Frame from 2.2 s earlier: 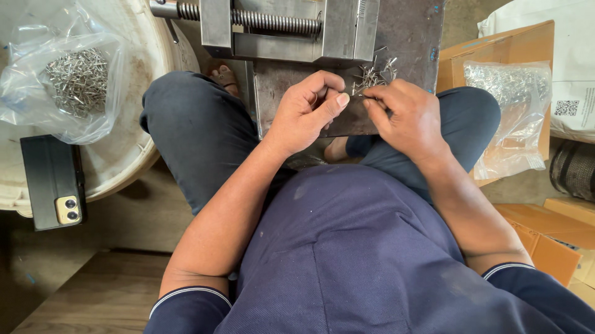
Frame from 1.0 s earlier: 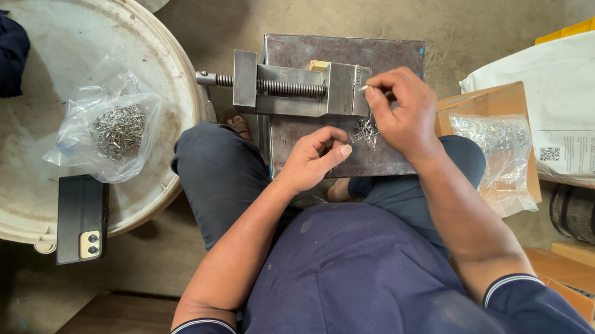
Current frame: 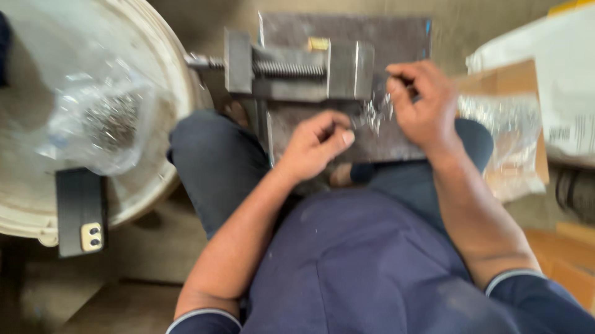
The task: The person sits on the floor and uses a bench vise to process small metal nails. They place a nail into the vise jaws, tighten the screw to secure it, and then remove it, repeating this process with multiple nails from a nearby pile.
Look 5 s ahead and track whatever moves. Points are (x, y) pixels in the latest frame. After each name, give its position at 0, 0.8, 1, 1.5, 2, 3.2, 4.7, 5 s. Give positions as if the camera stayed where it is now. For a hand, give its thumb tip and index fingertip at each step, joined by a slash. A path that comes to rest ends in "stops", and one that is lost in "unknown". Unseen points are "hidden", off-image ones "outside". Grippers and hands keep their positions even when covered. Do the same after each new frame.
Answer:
small silver nail: hidden (372, 125) (374, 124) (352, 131) (352, 134) (359, 70) stops
left hand: (350, 136)/(351, 127) (349, 136)/(349, 127) (351, 136)/(351, 128) (353, 139)/(346, 146) (354, 142)/(346, 143) (352, 142)/(348, 145) (354, 141)/(352, 133) (355, 141)/(353, 134)
right hand: (391, 77)/(393, 68) (376, 128)/(378, 125) (377, 124)/(380, 121) (358, 130)/(361, 124) (357, 134)/(358, 131) (366, 69)/(368, 66) (366, 69)/(370, 63) (365, 69)/(367, 61)

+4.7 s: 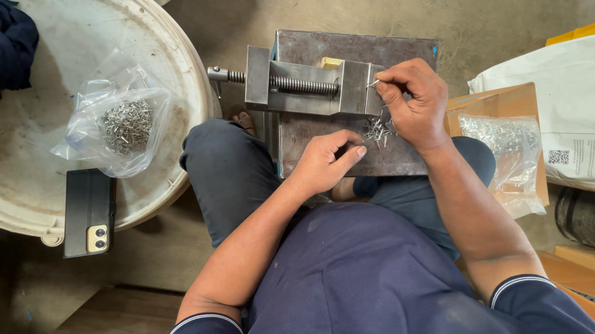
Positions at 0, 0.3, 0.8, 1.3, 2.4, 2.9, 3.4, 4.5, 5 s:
small silver nail: hidden hidden hidden (361, 141) (367, 133) (369, 100) (368, 103) stops
small silver nail: hidden hidden hidden hidden hidden hidden hidden (389, 141) (365, 148)
left hand: (362, 150)/(360, 143) (363, 151)/(361, 144) (361, 150)/(359, 145) (347, 138)/(348, 130) (353, 145)/(355, 142) (358, 148)/(355, 140) (358, 146)/(356, 140) (361, 151)/(358, 142) (362, 156)/(361, 153)
right hand: (377, 83)/(381, 76) (376, 82)/(378, 75) (393, 91)/(397, 82) (365, 146)/(368, 141) (374, 132)/(378, 128) (377, 101)/(379, 97) (379, 101)/(379, 95) (392, 137)/(397, 138) (368, 147)/(373, 143)

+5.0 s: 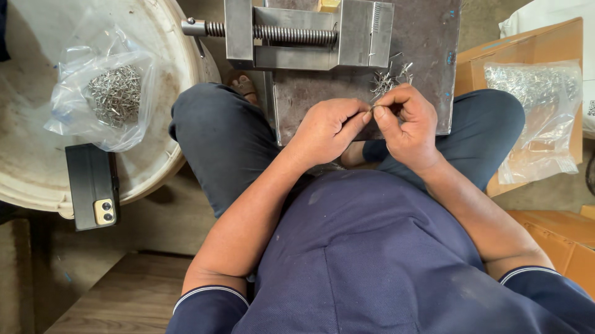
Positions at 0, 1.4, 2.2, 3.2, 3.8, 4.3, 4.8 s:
small silver nail: (372, 109) (375, 51) hidden hidden hidden hidden hidden
small silver nail: hidden hidden (409, 69) (370, 104) (378, 52) (377, 48) hidden
left hand: (368, 118)/(369, 115) (368, 115)/(365, 102) (368, 113)/(365, 103) (367, 113)/(362, 114) (371, 116)/(369, 98) stops
right hand: (376, 107)/(382, 102) (387, 52)/(385, 43) (413, 64)/(418, 64) (377, 104)/(378, 102) (388, 49)/(394, 49) (385, 50)/(388, 45) (427, 79)/(428, 73)

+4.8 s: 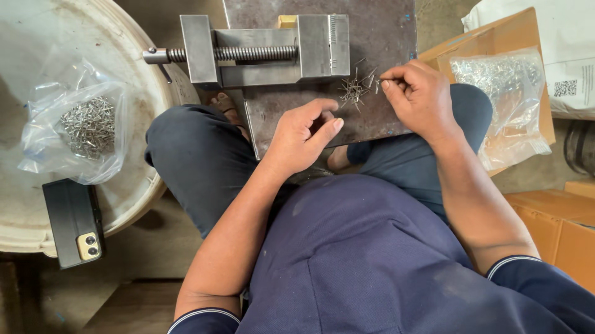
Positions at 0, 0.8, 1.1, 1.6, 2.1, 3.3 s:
small silver nail: (377, 85) (335, 112) (336, 116) (332, 63) (332, 61) hidden
left hand: (338, 124)/(336, 108) (337, 123)/(337, 117) (336, 123)/(334, 123) (337, 123)/(332, 109) stops
right hand: (386, 82)/(387, 76) (339, 110)/(342, 106) (343, 113)/(344, 108) (340, 61)/(342, 58) (340, 61)/(343, 58) (342, 101)/(350, 77)

